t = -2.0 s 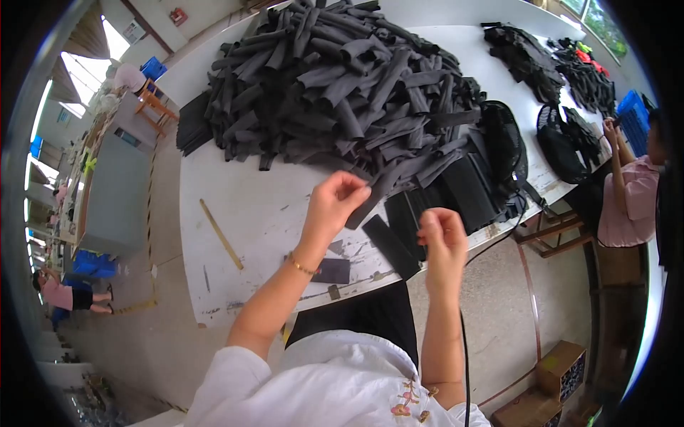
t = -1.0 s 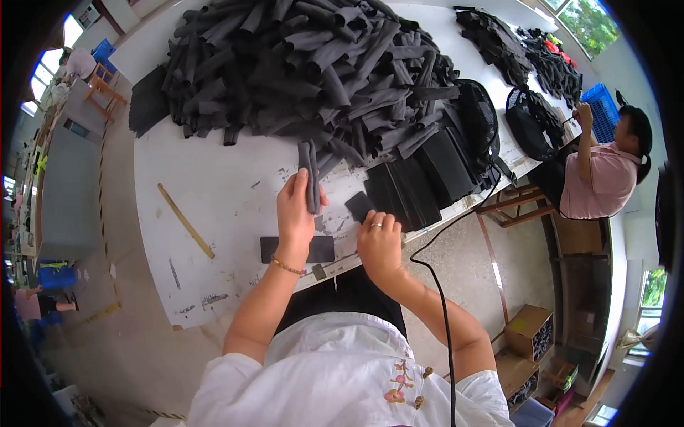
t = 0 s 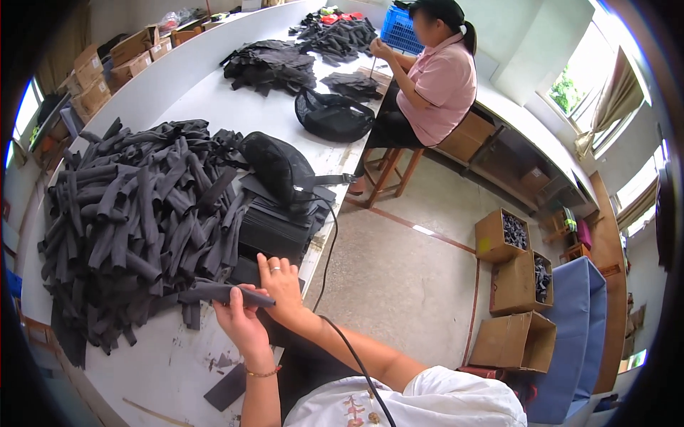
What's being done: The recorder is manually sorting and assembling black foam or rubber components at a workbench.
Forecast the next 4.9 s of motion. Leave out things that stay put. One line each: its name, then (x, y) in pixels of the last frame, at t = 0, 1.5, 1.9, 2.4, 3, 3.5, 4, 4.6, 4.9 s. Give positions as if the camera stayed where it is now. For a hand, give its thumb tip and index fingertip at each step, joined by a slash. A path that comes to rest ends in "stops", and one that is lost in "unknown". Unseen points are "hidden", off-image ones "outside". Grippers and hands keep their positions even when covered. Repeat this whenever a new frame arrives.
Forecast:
grey fabric sleeve: (226, 295) (228, 332) (234, 345) (226, 347) (224, 346) (207, 368) (194, 345) (204, 345) (200, 348)
flat black foam strip: hidden (246, 304) (250, 338) (246, 339) (245, 329) (236, 351) (239, 355) (234, 353) (233, 351)
left hand: (233, 289)/(229, 283) (228, 331)/(223, 317) (237, 345)/(233, 335) (229, 344)/(229, 337) (224, 341)/(224, 336) (206, 361)/(202, 350) (186, 340)/(190, 331) (198, 342)/(198, 330) (197, 347)/(193, 332)
right hand: (262, 284)/(263, 254) (255, 309)/(252, 290) (258, 339)/(251, 322) (255, 355)/(249, 341) (252, 351)/(252, 340) (254, 361)/(251, 352) (260, 354)/(242, 342) (256, 341)/(238, 339) (256, 341)/(235, 338)

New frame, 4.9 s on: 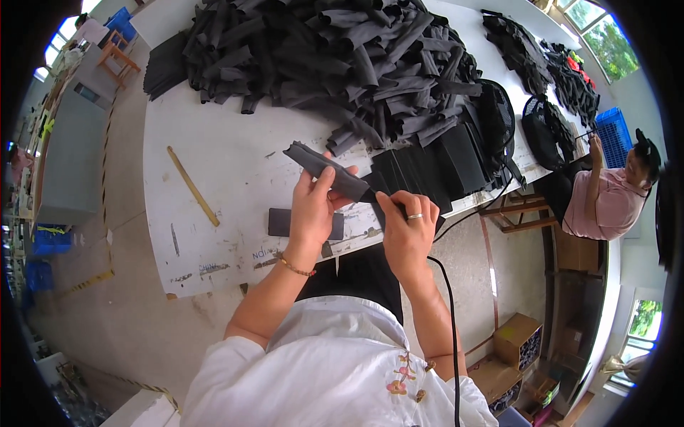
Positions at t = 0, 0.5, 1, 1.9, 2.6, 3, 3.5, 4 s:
grey fabric sleeve: (326, 171) (305, 164) (303, 173) (326, 181) (312, 180) (310, 180) (316, 193) (308, 225)
flat black foam strip: (376, 201) (362, 207) (354, 204) hidden hidden hidden hidden hidden
left hand: (330, 167)/(331, 154) (348, 174)/(366, 170) (338, 174)/(357, 169) (332, 171)/(352, 160) (310, 163)/(335, 149) (315, 164)/(340, 147) (280, 171)/(291, 168) (296, 223)/(289, 197)
right hand: (388, 213)/(381, 194) (361, 226)/(371, 205) (367, 222)/(371, 216) (363, 217)/(372, 217) (351, 213)/(359, 206) (355, 183)/(355, 189) (351, 194)/(354, 198) (329, 225)/(338, 210)

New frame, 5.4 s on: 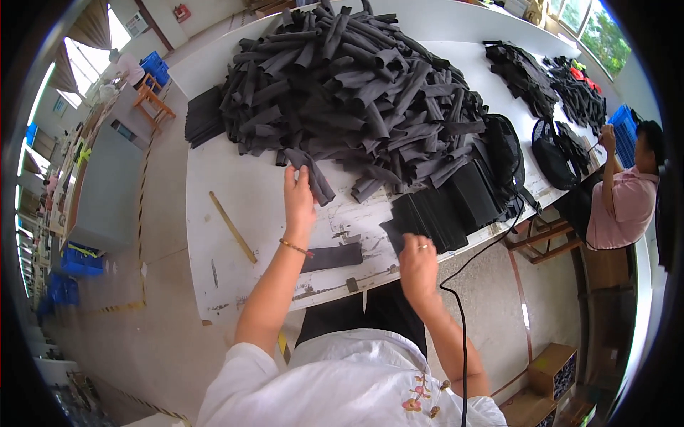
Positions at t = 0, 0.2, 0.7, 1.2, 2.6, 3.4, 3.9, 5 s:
grey fabric sleeve: (311, 176) (324, 183) (330, 193) (334, 193) (341, 192) (331, 195) (336, 202) (341, 207)
flat black foam strip: (395, 237) (398, 238) (384, 234) (371, 235) (371, 234) (368, 237) (382, 242) (387, 232)
left hand: (302, 166)/(306, 164) (313, 177)/(320, 174) (331, 197)/(333, 189) (336, 193)/(341, 190) (345, 192)/(352, 184) (332, 194)/(341, 186) (344, 203)/(346, 197) (365, 216)/(359, 207)
right hand: (407, 251)/(405, 236) (414, 232)/(412, 218) (378, 243)/(390, 228) (370, 252)/(382, 228) (368, 251)/(383, 227) (373, 252)/(379, 232) (388, 256)/(387, 234) (385, 244)/(391, 222)

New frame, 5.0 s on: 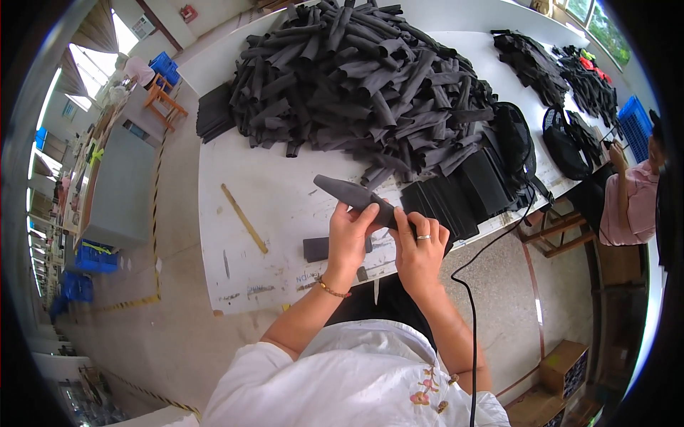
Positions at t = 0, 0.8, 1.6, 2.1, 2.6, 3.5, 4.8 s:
grey fabric sleeve: (351, 195) (341, 202) (353, 204) (354, 203) (361, 214) (339, 249) (349, 250)
left hand: (374, 204)/(368, 196) (379, 204)/(393, 200) (361, 191)/(373, 181) (353, 187)/(371, 173) (337, 194)/(344, 193) (332, 271)/(330, 244) (329, 171)/(347, 173)
right hand: (395, 232)/(400, 209) (386, 245)/(390, 235) (399, 228)/(401, 224) (392, 219)/(397, 218) (398, 217)/(405, 219) (364, 238)/(372, 228) (424, 246)/(423, 233)

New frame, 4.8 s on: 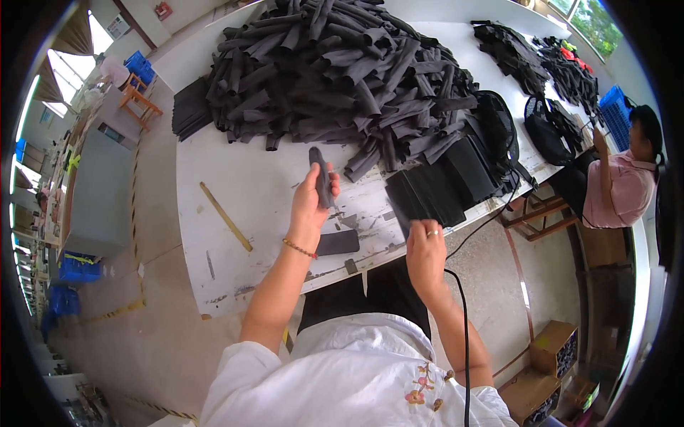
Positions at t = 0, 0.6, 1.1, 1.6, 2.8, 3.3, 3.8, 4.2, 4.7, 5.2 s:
grey fabric sleeve: (322, 178) (330, 183) (334, 185) (338, 188) (330, 195) (341, 198) (340, 201) (334, 198) (346, 209) (344, 212)
flat black foam strip: (403, 213) (386, 203) (374, 213) (380, 206) (372, 220) hidden hidden hidden hidden hidden
left hand: (311, 163)/(329, 165) (336, 181)/(337, 177) (342, 178)/(342, 178) (345, 182)/(348, 182) (361, 196)/(377, 192) (351, 188)/(366, 178) (353, 191)/(367, 181) (331, 182)/(352, 167) (313, 198)/(319, 195) (307, 196)/(316, 190)
right hand: (411, 235)/(410, 222) (384, 223)/(396, 213) (385, 225)/(376, 205) (398, 221)/(384, 200) (371, 233)/(376, 219) (381, 228)/(384, 223) (382, 223)/(382, 219) (373, 212)/(381, 214) (377, 219)/(383, 216) (379, 215)/(382, 213)

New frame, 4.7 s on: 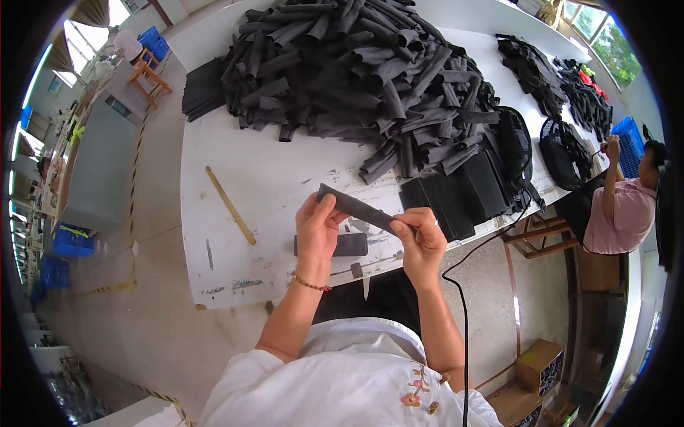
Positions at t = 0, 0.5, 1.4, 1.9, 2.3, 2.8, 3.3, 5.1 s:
grey fabric sleeve: (360, 210) (359, 214) (329, 246) (341, 244) (329, 236) (331, 239) (329, 239) (332, 244)
left hand: (327, 196)/(333, 193) (322, 193)/(332, 188) (301, 241)/(297, 234) (343, 252)/(343, 229) (331, 250)/(332, 224) (335, 256)/(336, 224) (334, 254)/(334, 225) (376, 156)/(376, 161)
right hand: (392, 224)/(398, 222) (393, 221)/(397, 218) (357, 240)/(364, 237) (391, 242)/(395, 243) (378, 244)/(380, 241) (358, 256)/(370, 247) (383, 242)/(386, 234) (394, 240)/(396, 237)

